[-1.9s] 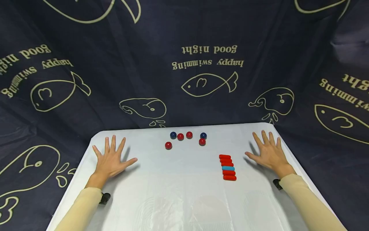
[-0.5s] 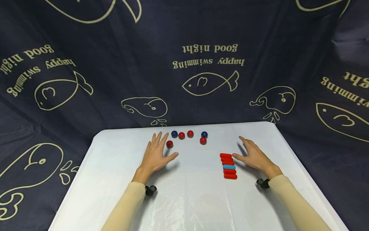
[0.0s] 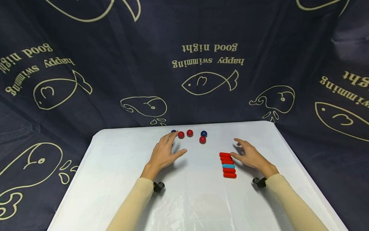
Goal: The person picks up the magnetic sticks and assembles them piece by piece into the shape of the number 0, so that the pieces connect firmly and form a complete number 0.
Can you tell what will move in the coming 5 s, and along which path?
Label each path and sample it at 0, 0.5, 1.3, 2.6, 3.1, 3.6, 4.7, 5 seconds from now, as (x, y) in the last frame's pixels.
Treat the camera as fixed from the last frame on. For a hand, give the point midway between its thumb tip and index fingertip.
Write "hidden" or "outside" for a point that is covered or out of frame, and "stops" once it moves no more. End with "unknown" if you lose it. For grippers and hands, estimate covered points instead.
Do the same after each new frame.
red magnetic stick: (225, 155) (225, 155) (224, 154) (221, 151) (211, 152) (201, 153) (191, 154) (191, 154)
left hand: (182, 141) (193, 145) (202, 152) (213, 153) (211, 152) (202, 155) (189, 154) (189, 154)
right hand: (234, 147) (231, 151) (229, 154) (224, 151) (215, 153) (204, 153) (194, 155) (194, 155)

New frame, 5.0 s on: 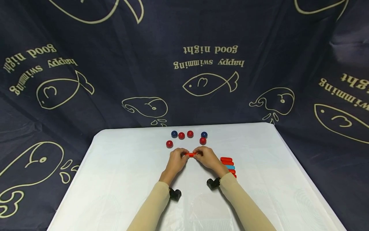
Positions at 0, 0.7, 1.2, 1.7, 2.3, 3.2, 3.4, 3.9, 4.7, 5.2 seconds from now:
red magnetic ball: (203, 141) (202, 141) (202, 140) (202, 141) (204, 146) (203, 152) (202, 152) (200, 153) stops
right hand: (194, 156) (202, 144) (203, 140) (203, 141) (204, 146) (203, 153) (203, 153) (201, 154) stops

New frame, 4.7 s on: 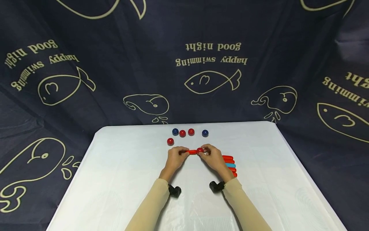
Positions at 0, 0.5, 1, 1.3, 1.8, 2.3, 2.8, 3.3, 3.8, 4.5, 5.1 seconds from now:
red magnetic ball: (170, 141) (170, 141) (170, 141) (171, 141) (171, 141) (171, 142) (175, 144) (179, 148) (182, 150) stops
left hand: (189, 152) (187, 149) (172, 138) (170, 140) (171, 141) (171, 142) (175, 144) (180, 148) (182, 150) stops
right hand: (200, 152) (200, 152) (200, 151) (201, 151) (200, 151) (201, 151) (201, 151) (201, 150) (200, 150) (200, 149) (209, 145)

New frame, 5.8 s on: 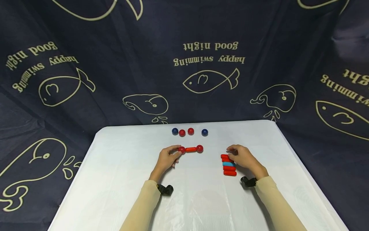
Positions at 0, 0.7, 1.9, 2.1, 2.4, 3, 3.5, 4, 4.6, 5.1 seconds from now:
red magnetic stick: (225, 157) (226, 156) (216, 153) (211, 154) (206, 156) (196, 157) (190, 156) (187, 154) stops
right hand: (229, 153) (230, 157) (218, 154) (214, 155) (209, 158) (198, 159) (193, 157) (190, 156) (191, 157) (189, 160)

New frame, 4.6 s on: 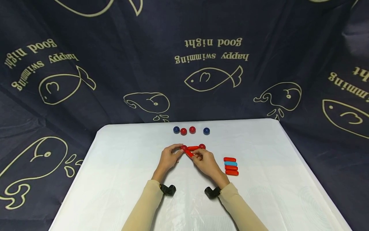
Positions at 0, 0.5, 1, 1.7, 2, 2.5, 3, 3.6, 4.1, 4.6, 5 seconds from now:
right hand: (193, 156) (191, 160) (188, 160) (187, 160) (187, 157) (186, 152) (190, 139) (192, 129) stops

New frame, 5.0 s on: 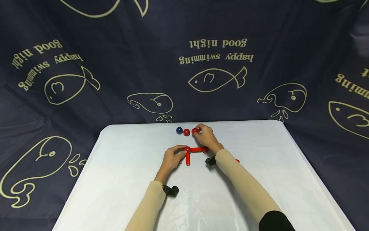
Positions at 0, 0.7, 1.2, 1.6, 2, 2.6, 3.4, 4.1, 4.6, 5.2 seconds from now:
red magnetic ball: (195, 132) (198, 136) (198, 149) (195, 158) (194, 162) (193, 165) (193, 167) (189, 168) (189, 167) (191, 162)
right hand: (195, 131) (199, 137) (198, 150) (196, 159) (194, 163) (193, 167) (193, 169) (190, 169) (190, 168) (191, 164)

